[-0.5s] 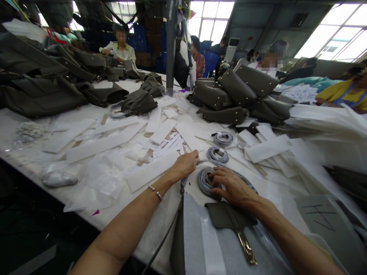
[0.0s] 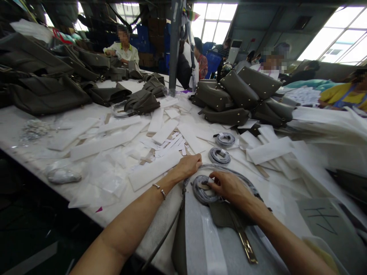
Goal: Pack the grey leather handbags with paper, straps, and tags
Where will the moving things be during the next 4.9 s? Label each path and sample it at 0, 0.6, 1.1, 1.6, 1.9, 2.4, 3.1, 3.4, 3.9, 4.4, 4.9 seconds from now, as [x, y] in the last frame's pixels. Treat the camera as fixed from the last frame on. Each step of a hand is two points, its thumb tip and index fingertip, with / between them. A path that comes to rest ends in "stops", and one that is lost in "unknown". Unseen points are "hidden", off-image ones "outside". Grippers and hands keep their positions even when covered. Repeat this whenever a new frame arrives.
coiled grey strap: [205, 189] [207, 180] [203, 183] [202, 181] [203, 181] [202, 180] [201, 181] [201, 182] [203, 182] [202, 182] [206, 182]
left hand: [200, 164]/[200, 164] [207, 172]/[202, 169] [206, 173]/[205, 170] [204, 170]/[205, 167] [206, 169]/[205, 165] [202, 162]/[207, 158] [203, 165]/[203, 164] [204, 165]/[204, 163] [203, 164]/[204, 164] [205, 167]/[204, 166] [209, 173]/[208, 164]
right hand: [211, 182]/[209, 180] [214, 169]/[213, 171] [205, 178]/[206, 181] [210, 181]/[209, 182] [214, 172]/[206, 173] [209, 171]/[204, 173] [210, 172]/[206, 174] [208, 171]/[203, 171] [205, 170]/[207, 169] [203, 169]/[211, 172] [213, 166]/[214, 168]

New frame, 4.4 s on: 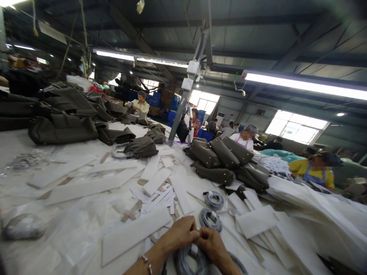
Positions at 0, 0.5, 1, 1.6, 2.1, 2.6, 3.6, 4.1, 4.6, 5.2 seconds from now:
coiled grey strap: [191, 260] [196, 257] [194, 271] outside [193, 271] [189, 271] [193, 259] [193, 258] [193, 258] outside
piece of clear tape: hidden hidden hidden hidden hidden hidden hidden outside hidden [204, 272]
left hand: [196, 234]/[195, 232] [201, 243]/[200, 230] [204, 256]/[198, 242] [203, 260]/[201, 255] [200, 249]/[198, 242] [195, 253]/[197, 241] [201, 249]/[196, 235] unknown
right hand: [194, 237]/[202, 244] [204, 233]/[205, 236] [202, 249]/[200, 248] [202, 256]/[200, 252] [197, 248]/[199, 255] [202, 269]/[190, 250] outside outside unknown

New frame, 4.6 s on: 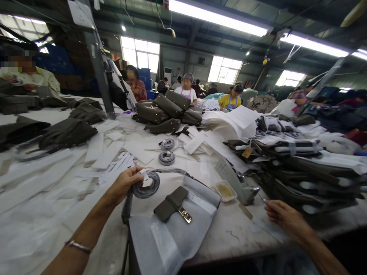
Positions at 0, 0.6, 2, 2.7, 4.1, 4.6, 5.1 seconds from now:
coiled grey strap: [146, 183] [142, 191] [141, 190] [146, 188] [151, 183] [153, 183] [155, 183]
grey handbag with gold clasp: [172, 222] [166, 236] [164, 235] [170, 225] [174, 216] [177, 219] [181, 221]
piece of clear tape: [263, 199] [145, 184] [144, 180] hidden hidden hidden hidden
piece of clear tape: hidden hidden hidden hidden hidden [258, 187] [228, 187]
left hand: [147, 176]/[147, 171] [145, 181]/[147, 174] [143, 175]/[145, 175] [147, 176]/[148, 175] [155, 170]/[152, 170] unknown
right hand: [264, 201]/[267, 204] [146, 183]/[152, 188] [143, 184]/[152, 191] [151, 179]/[148, 170] [255, 183]/[254, 188] [260, 185]/[261, 190] [222, 185]/[222, 186]

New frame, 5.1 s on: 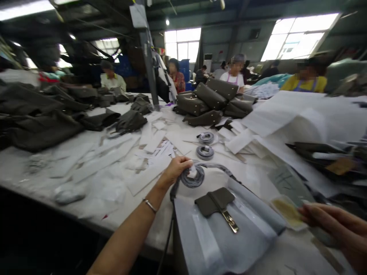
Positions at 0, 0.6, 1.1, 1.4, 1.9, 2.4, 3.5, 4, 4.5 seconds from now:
coiled grey strap: [193, 175] [185, 178] [189, 179] [189, 180] [196, 174] [201, 174] [205, 176] [205, 176] [207, 178]
grey handbag with gold clasp: [221, 225] [209, 223] [215, 227] [214, 226] [216, 214] stops
piece of clear tape: [295, 209] [188, 169] hidden hidden hidden hidden hidden hidden hidden
left hand: [194, 162]/[191, 163] [190, 165]/[190, 164] [190, 165]/[189, 166] [192, 164]/[192, 167] [190, 175]/[190, 168] [182, 168]/[184, 163] [176, 158]/[177, 159] [181, 164]/[180, 158] [175, 157]/[178, 156]
right hand: [284, 203]/[281, 203] [188, 168]/[192, 177] [190, 170]/[200, 172] [191, 168]/[183, 161] [197, 169]/[196, 164] [200, 168]/[200, 168] [204, 170]/[203, 170] stops

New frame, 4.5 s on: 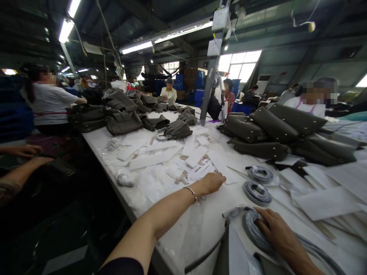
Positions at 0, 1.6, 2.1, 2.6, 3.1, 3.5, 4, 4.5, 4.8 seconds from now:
bunch of white and brown paper strips: [198, 170] [198, 170] [198, 170] [198, 170] [198, 170] [208, 172] [194, 168] [198, 192] [200, 193]
left hand: [219, 181]/[222, 181] [167, 144]/[166, 140] [191, 157]/[188, 151] [209, 167]/[208, 163] [199, 161]/[200, 153] [207, 170]/[206, 163] [191, 157]/[191, 154] [198, 169]/[202, 166] [198, 169]/[200, 165]

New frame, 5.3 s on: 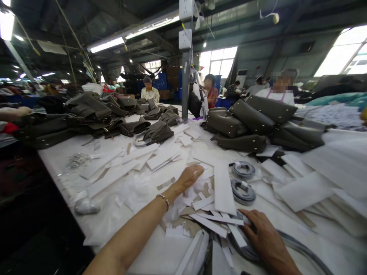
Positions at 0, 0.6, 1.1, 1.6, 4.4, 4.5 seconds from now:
left hand: [204, 170]/[206, 171] [210, 153]/[206, 149] [211, 177]/[211, 172] [183, 160]/[182, 156] [178, 204]/[179, 191] [176, 200]/[176, 187]
right hand: [243, 222]/[238, 211] [249, 227]/[238, 210] [245, 223]/[238, 210] stops

